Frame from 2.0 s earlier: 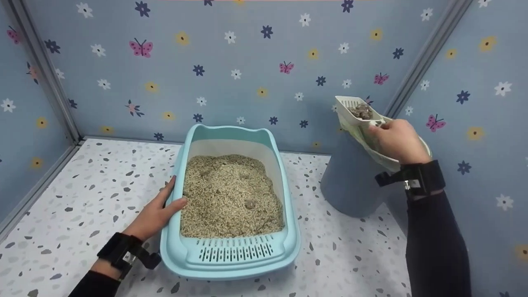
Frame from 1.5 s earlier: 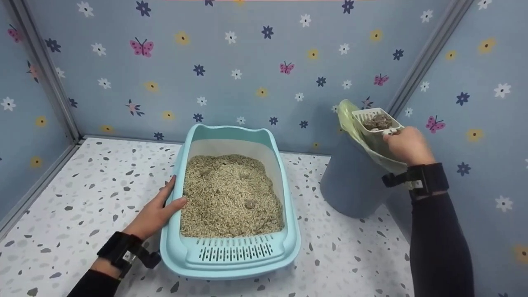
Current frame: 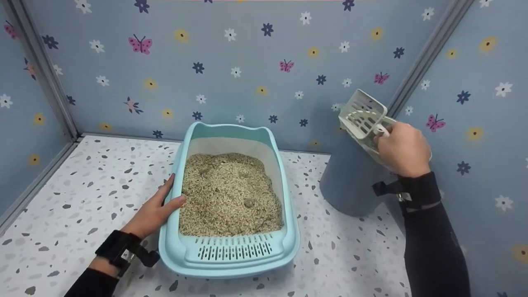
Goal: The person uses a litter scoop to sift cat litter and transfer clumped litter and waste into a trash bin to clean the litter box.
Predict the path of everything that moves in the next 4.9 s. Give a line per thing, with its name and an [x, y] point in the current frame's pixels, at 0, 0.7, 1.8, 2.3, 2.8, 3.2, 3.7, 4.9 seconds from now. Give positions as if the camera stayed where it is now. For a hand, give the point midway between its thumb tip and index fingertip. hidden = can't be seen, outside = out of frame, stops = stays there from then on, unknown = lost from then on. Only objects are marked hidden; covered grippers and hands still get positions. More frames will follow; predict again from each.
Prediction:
white slotted litter scoop: [363, 115] [278, 162] [262, 209] [265, 217] [266, 217] [264, 214] [260, 213] [234, 205]
right hand: [375, 136] [298, 166] [278, 176] [266, 183] [273, 189] [270, 188] [267, 188] [245, 195]

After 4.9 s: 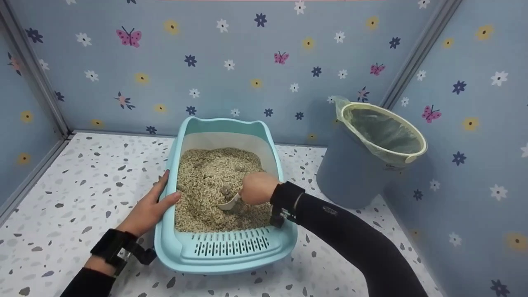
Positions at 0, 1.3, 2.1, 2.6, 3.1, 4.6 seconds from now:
white slotted litter scoop: [230, 200] [216, 192] [214, 189] [211, 187] [206, 175] [209, 160]
right hand: [241, 190] [224, 190] [221, 191] [220, 189] [219, 182] [223, 171]

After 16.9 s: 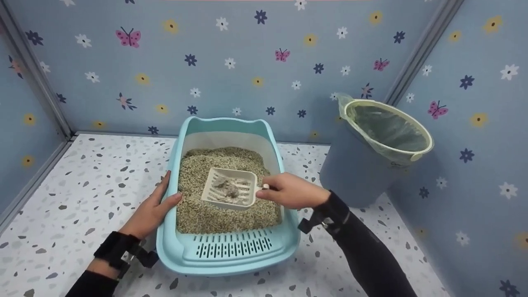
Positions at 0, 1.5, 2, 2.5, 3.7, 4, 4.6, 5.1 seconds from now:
white slotted litter scoop: hidden [215, 194] [244, 184] [294, 130] [376, 123] [375, 124] [375, 122] [348, 106]

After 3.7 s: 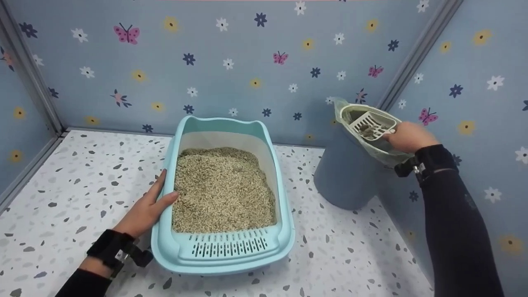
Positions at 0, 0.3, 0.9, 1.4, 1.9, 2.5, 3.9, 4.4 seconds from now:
white slotted litter scoop: [370, 127] [370, 128] [369, 127] [345, 110] [258, 158] [258, 175] [248, 172] [245, 169]
right hand: [383, 137] [389, 138] [392, 138] [361, 123] [278, 155] [257, 155] [246, 154] [248, 148]

